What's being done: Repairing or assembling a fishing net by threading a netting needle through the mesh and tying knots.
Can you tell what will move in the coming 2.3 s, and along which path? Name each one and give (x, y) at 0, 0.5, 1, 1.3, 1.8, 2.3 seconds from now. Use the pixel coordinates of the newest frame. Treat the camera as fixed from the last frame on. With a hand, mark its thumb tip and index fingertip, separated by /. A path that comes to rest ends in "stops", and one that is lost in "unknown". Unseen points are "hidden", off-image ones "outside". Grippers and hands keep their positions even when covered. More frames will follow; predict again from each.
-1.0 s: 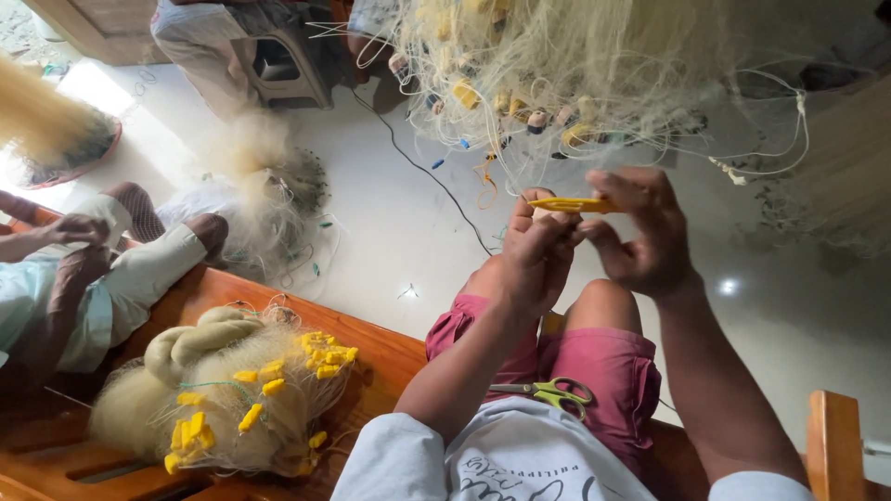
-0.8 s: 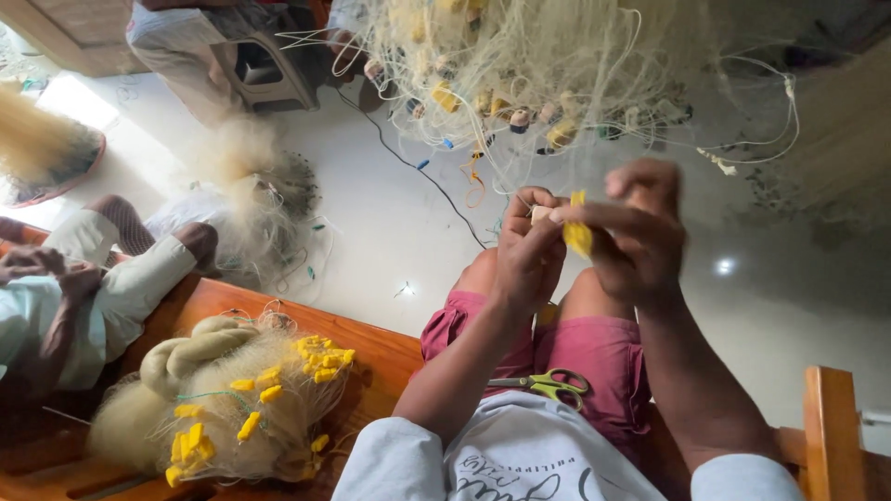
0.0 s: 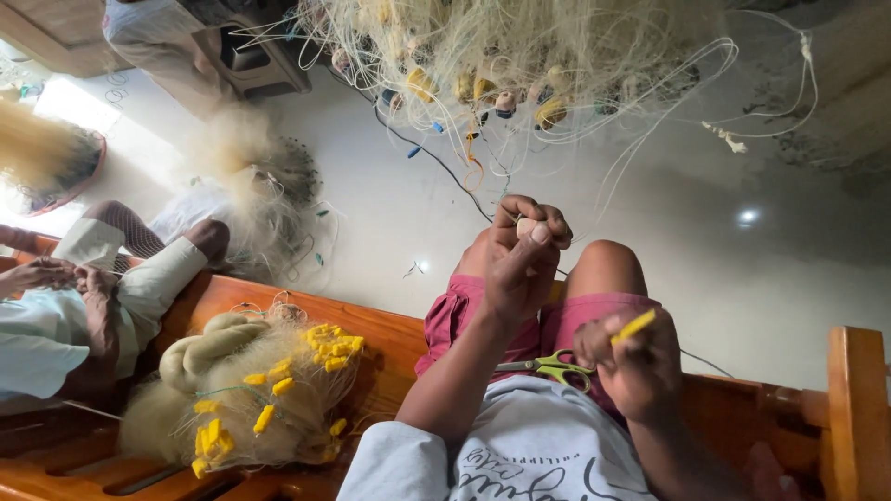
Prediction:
yellow netting needle: (633, 327) (609, 261) (602, 211) (621, 176) (693, 360) (589, 335)
small beige and grey net float: (529, 228) (507, 220) (520, 211) (534, 207) (526, 196) (464, 216)
left hand: (546, 234)/(536, 220) (518, 221)/(508, 204) (545, 218)/(521, 194) (568, 218)/(535, 189) (555, 219)/(542, 182) (490, 224)/(484, 205)
right hand: (627, 340)/(608, 330) (618, 253)/(594, 238) (617, 227)/(633, 205) (615, 202)/(623, 184) (688, 365)/(675, 347) (593, 340)/(589, 320)

